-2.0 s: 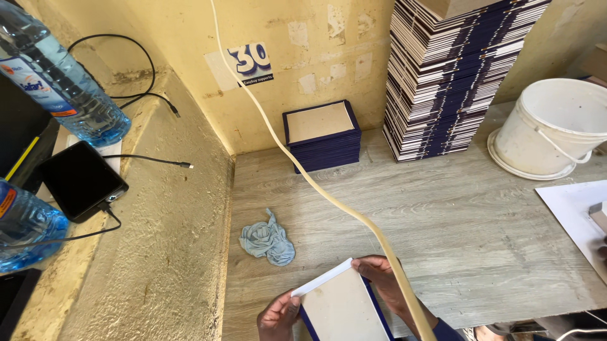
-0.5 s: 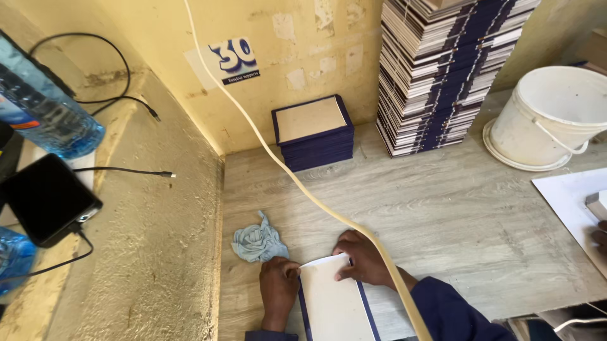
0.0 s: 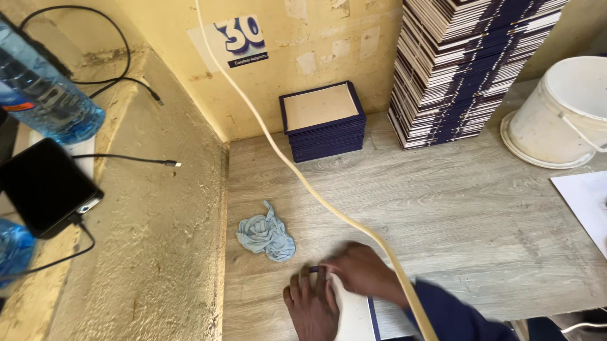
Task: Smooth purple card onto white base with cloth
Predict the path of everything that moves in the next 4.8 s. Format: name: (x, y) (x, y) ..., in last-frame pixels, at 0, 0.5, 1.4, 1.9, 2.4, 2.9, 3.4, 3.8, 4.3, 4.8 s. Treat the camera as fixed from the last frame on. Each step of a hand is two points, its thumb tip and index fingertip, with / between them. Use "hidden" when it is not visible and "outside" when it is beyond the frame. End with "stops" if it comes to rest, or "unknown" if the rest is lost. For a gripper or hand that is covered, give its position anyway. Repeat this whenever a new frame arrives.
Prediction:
light blue cloth: (266, 235) (333, 232) (276, 219) stops
purple-covered board: (349, 311) (344, 307) (340, 312) (339, 301) (350, 307) (348, 310) (352, 310) (355, 311) (358, 314) (338, 309)
left hand: (331, 289)/(322, 270) (331, 287)/(325, 274) (321, 328)/(318, 332) outside/(273, 333) (301, 296)/(308, 294) (300, 298)/(296, 292) (305, 302)/(308, 290) (304, 300)/(308, 287) (314, 299)/(317, 304) (302, 280)/(307, 275)
right hand: (334, 280)/(332, 279) (356, 267)/(359, 273) (295, 275)/(289, 258) (327, 283)/(328, 280) (364, 270)/(351, 276) (361, 271)/(355, 265) (369, 265)/(371, 269) (376, 264)/(379, 269) (380, 268)/(379, 270) (337, 289)/(344, 269)

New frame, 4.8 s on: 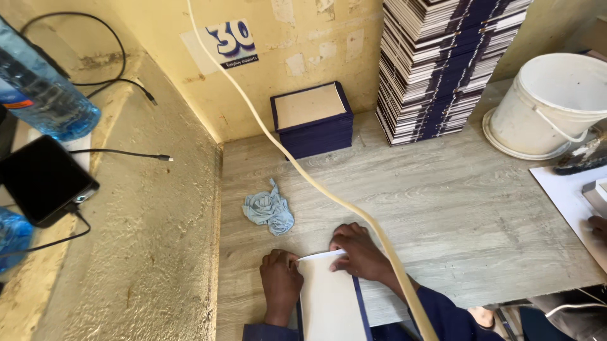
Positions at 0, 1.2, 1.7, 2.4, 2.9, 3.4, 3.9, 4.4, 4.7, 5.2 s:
light blue cloth: (268, 209) (295, 233) (270, 231) (272, 225) stops
purple-covered board: (330, 298) (335, 302) (336, 307) (388, 224) (309, 102) stops
left hand: (294, 271)/(299, 266) (317, 280)/(314, 264) (320, 289)/(320, 275) (293, 292)/(293, 284) (299, 278)/(305, 262) (294, 176)/(300, 176) (271, 111)/(277, 124) (296, 167)/(281, 163) (313, 283)/(296, 262) (311, 293)/(296, 275)
right hand: (328, 278)/(335, 259) (329, 260)/(336, 266) (294, 266)/(289, 264) (405, 236)/(393, 226) (314, 127)/(290, 116) (315, 132)/(294, 124) (359, 78)/(342, 101) (367, 151)/(366, 148) (414, 270)/(394, 265) (486, 268)/(475, 251)

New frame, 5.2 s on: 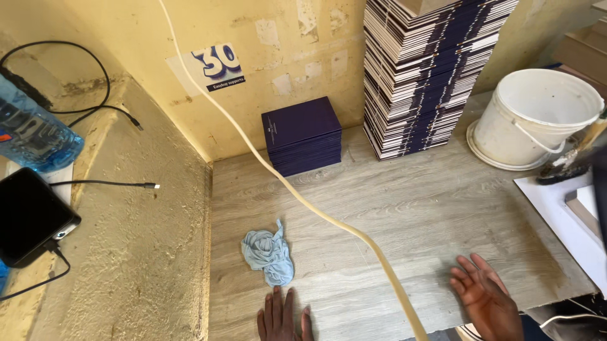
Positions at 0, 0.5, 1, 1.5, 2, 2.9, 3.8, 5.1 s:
light blue cloth: (267, 254) (267, 254) (267, 254) (267, 254) (267, 254) (267, 254) (267, 254) (305, 229)
purple-covered board: hidden (510, 243) (507, 254) (518, 275) (348, 331) (340, 290) stops
left hand: (307, 312)/(292, 294) (427, 306)/(430, 295) (517, 311)/(495, 272) (482, 327)/(475, 325) outside/(307, 333) (326, 285)/(320, 261) (329, 289)/(323, 265) (343, 316)/(342, 331)
right hand: (479, 280)/(468, 262) (523, 297)/(503, 288) (549, 290)/(554, 297) (557, 317)/(559, 304) (370, 319)/(382, 293) (329, 279)/(330, 273) (313, 256)/(289, 261) (318, 253)/(319, 253)

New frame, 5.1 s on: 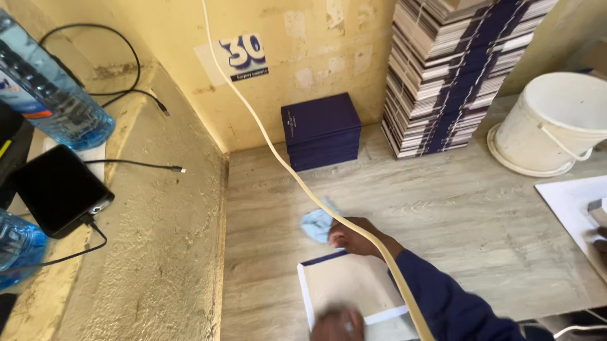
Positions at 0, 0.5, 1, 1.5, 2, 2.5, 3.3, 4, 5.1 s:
light blue cloth: (320, 224) (375, 194) (345, 173) (345, 173) (345, 173) (345, 173) (317, 250) (349, 244) (310, 200)
purple-covered board: (351, 287) (359, 298) (367, 309) (350, 298) (348, 298) (349, 297) (353, 296) (350, 297) (350, 328)
right hand: (331, 248)/(332, 249) (356, 246)/(364, 210) (350, 242)/(334, 219) (371, 271)/(374, 266) (329, 295)/(331, 270) (341, 298)/(335, 278) (328, 263)/(329, 261) (363, 264)/(363, 261) (349, 291)/(356, 295)

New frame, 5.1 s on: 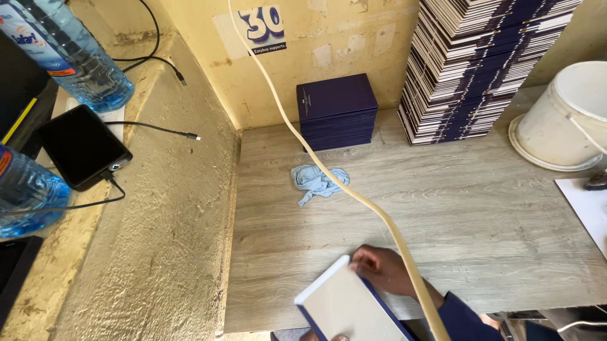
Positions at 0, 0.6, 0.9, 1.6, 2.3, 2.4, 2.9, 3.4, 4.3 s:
purple-covered board: (351, 308) (349, 297) (352, 297) (358, 293) (357, 287) (356, 287) (357, 287) (353, 295) (342, 290)
right hand: (352, 273)/(359, 277) (367, 257)/(363, 251) (360, 255)/(359, 251) (369, 251)/(375, 258) (379, 246)/(384, 246) (379, 247)/(384, 249) (379, 245)/(383, 243) (372, 258)/(388, 264) (348, 210)/(335, 202)

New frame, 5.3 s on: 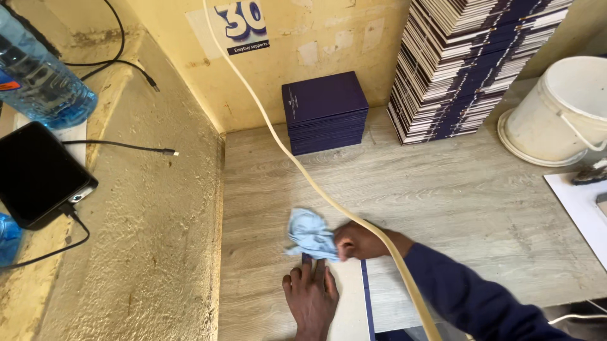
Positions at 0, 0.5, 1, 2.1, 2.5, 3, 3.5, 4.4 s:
light blue cloth: (312, 234) (282, 217) (280, 186) stops
purple-covered board: (341, 299) (333, 297) (330, 310) (343, 310) (349, 307) (351, 306) (347, 311) (339, 298)
left hand: (328, 273)/(323, 263) (346, 303)/(332, 315) (318, 332)/(319, 334) (297, 294)/(297, 286) (301, 295)/(303, 289) (301, 292)/(313, 284) (310, 284)/(318, 286) (324, 275)/(317, 258)
right hand: (338, 258)/(346, 265) (306, 249)/(304, 229) (347, 296)/(359, 286) (355, 258)/(364, 275) (361, 255)/(361, 259) (368, 252)/(370, 258) (368, 268)/(359, 272) (310, 217)/(288, 207)

